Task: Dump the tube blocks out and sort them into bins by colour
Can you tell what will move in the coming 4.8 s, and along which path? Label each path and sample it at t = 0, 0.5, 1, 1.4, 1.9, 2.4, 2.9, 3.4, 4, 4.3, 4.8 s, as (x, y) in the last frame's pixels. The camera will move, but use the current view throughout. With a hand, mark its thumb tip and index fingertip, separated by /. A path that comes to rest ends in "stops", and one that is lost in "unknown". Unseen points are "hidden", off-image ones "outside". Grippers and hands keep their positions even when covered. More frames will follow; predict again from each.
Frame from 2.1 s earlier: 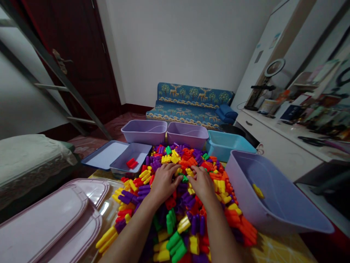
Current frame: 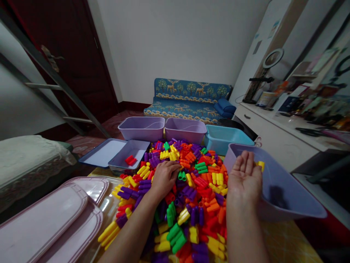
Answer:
yellow tube block: (261, 166) (263, 195) stops
green tube block: (182, 176) (182, 176) (183, 170) (201, 163) (196, 168) (197, 170) (182, 167) (186, 168) (186, 168) (200, 151) (213, 135)
right hand: (260, 166)/(253, 158) (184, 171)/(186, 163) (179, 172)/(179, 170) (201, 163)/(199, 159) (195, 169)/(194, 166) (196, 171)/(197, 165) (183, 171)/(181, 166) (187, 165)/(185, 164) (185, 167)/(185, 166) (198, 153)/(201, 149) (206, 136)/(215, 133)

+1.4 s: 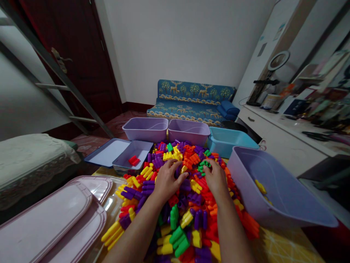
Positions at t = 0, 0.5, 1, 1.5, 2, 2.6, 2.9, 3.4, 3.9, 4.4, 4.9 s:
green tube block: (206, 165) (200, 171) (201, 172) (186, 169) (190, 170) (190, 170) (205, 154) (217, 138) (225, 136) hidden hidden
left hand: (186, 172)/(183, 163) (186, 176)/(185, 165) (183, 174)/(186, 168) (184, 175)/(185, 166) (182, 171)/(186, 166) (182, 172)/(186, 168) (183, 172)/(187, 168) (182, 171)/(186, 167) (193, 157)/(192, 147) (184, 158)/(187, 151) (184, 160)/(185, 159)
right hand: (205, 165)/(203, 161) (199, 171)/(197, 168) (199, 174)/(200, 168) (187, 173)/(184, 168) (190, 167)/(188, 166) (188, 168)/(189, 168) (202, 156)/(205, 151) (210, 138)/(219, 135) (214, 133)/(228, 129) (198, 160)/(197, 153) (193, 162)/(193, 159)

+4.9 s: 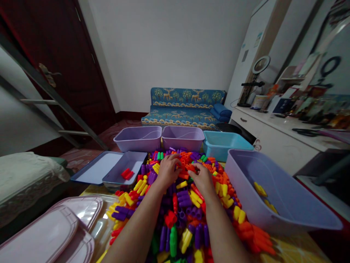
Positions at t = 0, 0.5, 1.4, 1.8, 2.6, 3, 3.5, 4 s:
left hand: (180, 169)/(181, 168) (178, 169)/(184, 161) (180, 171)/(184, 165) (180, 170)/(184, 165) (182, 171)/(185, 165) (179, 163)/(181, 161) (175, 160)/(179, 164) (174, 160)/(177, 165)

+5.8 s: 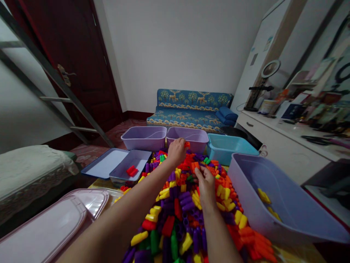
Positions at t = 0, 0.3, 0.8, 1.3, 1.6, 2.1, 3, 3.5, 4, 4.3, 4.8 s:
orange tube block: (187, 145) (191, 145) (196, 145) (196, 145) (196, 145) hidden hidden hidden hidden hidden hidden
purple tube block: hidden hidden hidden hidden hidden hidden (172, 174) (156, 135) (151, 139) (149, 135) hidden
left hand: (187, 148)/(187, 145) (186, 148)/(188, 145) (187, 153)/(189, 150) (186, 146)/(184, 144) (187, 143)/(182, 136) (178, 157)/(181, 155) (172, 181)/(175, 176) (155, 138)/(156, 134) (149, 140)/(150, 136) (146, 137)/(149, 133) (155, 143)/(157, 141)
right hand: (196, 167)/(195, 167) (194, 167)/(195, 168) (194, 167)/(194, 168) (194, 167)/(194, 168) (194, 167)/(194, 168) (196, 168)/(196, 167) (185, 176)/(183, 174) (185, 176)/(183, 174) (160, 162)/(162, 150) (156, 154)/(156, 140) (160, 156)/(159, 146)

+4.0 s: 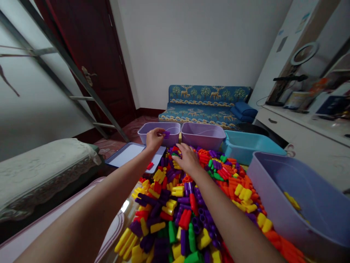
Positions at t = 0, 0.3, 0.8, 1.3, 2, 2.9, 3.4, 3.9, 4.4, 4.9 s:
left hand: (164, 135)/(165, 132) (161, 132)/(164, 128) (170, 138)/(172, 136) (181, 169)/(183, 160) (181, 173)/(184, 166) (182, 174)/(185, 167) (180, 173)/(183, 165) (184, 170)/(187, 168) (156, 194)/(159, 181) (166, 176)/(170, 179)
right hand: (175, 157)/(177, 146) (171, 149)/(171, 135) (175, 151)/(174, 142) (185, 169)/(176, 163) (189, 174)/(184, 168) (187, 174)/(182, 170) (190, 172)/(185, 168) (189, 171)/(185, 168) (186, 174)/(183, 171) (186, 175)/(181, 172)

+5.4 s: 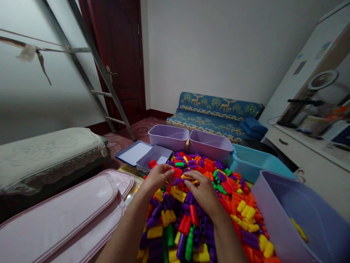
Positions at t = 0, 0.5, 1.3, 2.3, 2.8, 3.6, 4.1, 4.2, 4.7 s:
red tube block: (177, 172) (158, 156) (152, 161) stops
yellow tube block: hidden hidden hidden hidden hidden (200, 181) (194, 178) (193, 177) (278, 185)
left hand: (177, 169)/(174, 172) (158, 162)/(159, 158) (175, 179)/(176, 171) (190, 176)/(189, 167) (190, 175)/(194, 170) (188, 186)/(190, 183) (192, 189)/(192, 172) (191, 186)/(192, 171) (190, 185)/(192, 175)
right hand: (187, 180)/(182, 176) (188, 178)/(184, 176) (192, 179)/(188, 177) (191, 177)/(190, 171) (193, 176)/(192, 171) (204, 185)/(202, 178) (194, 183)/(191, 179) (193, 182)/(190, 177) (270, 182)/(271, 181)

